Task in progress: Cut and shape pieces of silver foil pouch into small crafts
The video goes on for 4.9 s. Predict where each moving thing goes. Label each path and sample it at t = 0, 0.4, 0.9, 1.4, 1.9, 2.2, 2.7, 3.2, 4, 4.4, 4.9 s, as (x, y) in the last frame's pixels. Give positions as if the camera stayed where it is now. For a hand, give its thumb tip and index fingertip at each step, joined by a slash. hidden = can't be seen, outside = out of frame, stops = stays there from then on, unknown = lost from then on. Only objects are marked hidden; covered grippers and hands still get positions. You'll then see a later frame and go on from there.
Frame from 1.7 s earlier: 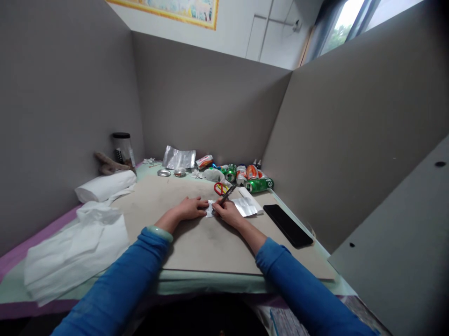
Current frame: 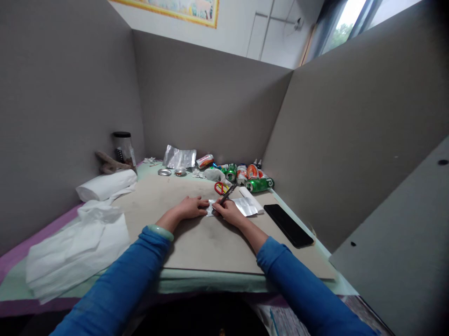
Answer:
silver foil strip: (239, 204) (239, 204) (239, 204) (239, 204) (239, 204) (239, 204) (239, 204) (221, 207) (217, 207) (215, 207) (209, 208)
left hand: (206, 213)/(212, 206) (207, 213)/(212, 207) (207, 213)/(211, 207) (207, 214)/(213, 206) (207, 214)/(213, 206) (207, 214)/(212, 206) (206, 213)/(212, 206) (206, 212)/(211, 206) (201, 205)/(203, 209) (207, 209)/(204, 209) (200, 205)/(199, 208)
right hand: (213, 204)/(215, 211) (213, 205)/(215, 212) (215, 203)/(216, 209) (213, 205)/(215, 212) (212, 206)/(214, 213) (212, 206)/(214, 213) (215, 202)/(216, 207) (224, 194)/(222, 196) (219, 200)/(222, 201) (217, 201)/(219, 203) (214, 202)/(213, 210)

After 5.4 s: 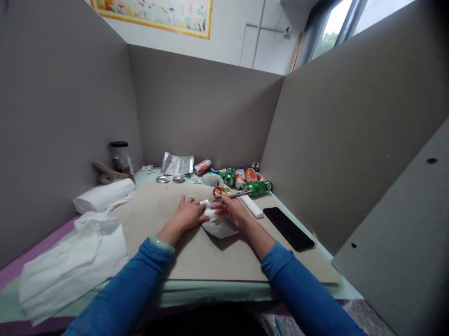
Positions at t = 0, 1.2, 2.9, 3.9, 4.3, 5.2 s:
silver foil strip: (219, 224) (215, 229) (211, 235) stops
red and yellow scissors: (221, 193) hidden (210, 257) stops
left hand: (210, 218)/(205, 212) (208, 223)/(208, 211) (209, 227)/(215, 218) stops

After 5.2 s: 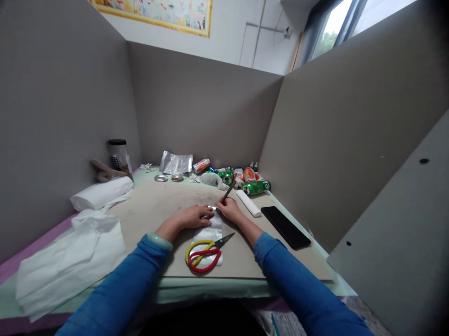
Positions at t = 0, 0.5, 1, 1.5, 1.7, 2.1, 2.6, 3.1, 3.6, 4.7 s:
dark pen: (228, 191) (227, 192) (227, 193) (227, 193) (227, 194) (233, 195) (239, 191) (238, 192) (238, 193) (216, 216)
silver foil strip: (209, 233) (209, 233) (209, 233) (209, 233) (209, 233) (209, 233) (209, 233) (209, 233) (208, 232) (200, 214)
red and yellow scissors: (207, 254) (207, 254) (207, 254) (207, 254) (207, 254) (207, 254) (207, 254) (207, 254) (207, 254) (210, 229)
left hand: (210, 224)/(215, 216) (210, 224)/(215, 216) (210, 224)/(215, 216) (210, 225)/(215, 216) (210, 224)/(215, 216) (210, 225)/(216, 216) (210, 225)/(214, 215) (209, 225)/(211, 211) (209, 225)/(209, 210) (198, 208)/(187, 206)
right hand: (217, 203)/(217, 208) (216, 204)/(217, 208) (217, 205)/(218, 209) (218, 206)/(219, 210) (218, 207)/(219, 210) (222, 201)/(224, 204) (225, 198)/(227, 202) (225, 198)/(227, 202) (225, 198)/(226, 202) (209, 212)/(209, 213)

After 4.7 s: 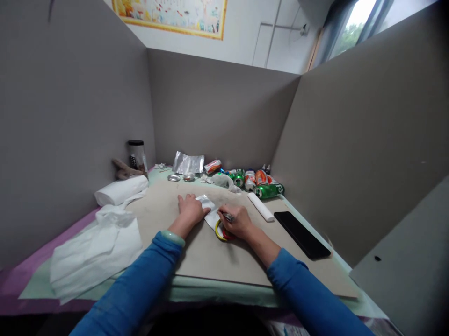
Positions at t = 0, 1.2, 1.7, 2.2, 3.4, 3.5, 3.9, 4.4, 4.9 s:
dark pen: (228, 217) (243, 203) (242, 205) (231, 211) (238, 199) (238, 199) (236, 200) stops
silver foil strip: (212, 215) (224, 212) (230, 218) (225, 215) (219, 213) stops
red and yellow scissors: (222, 231) (238, 205) (244, 201) (222, 194) stops
left hand: (210, 208)/(198, 206) (210, 217)/(209, 221) (222, 225)/(221, 228) unknown
right hand: (221, 214)/(220, 214) (240, 202)/(237, 199) (235, 202)/(231, 199) (232, 210)/(229, 205) (222, 206)/(223, 211) (222, 206)/(223, 211) (223, 208)/(223, 213) stops

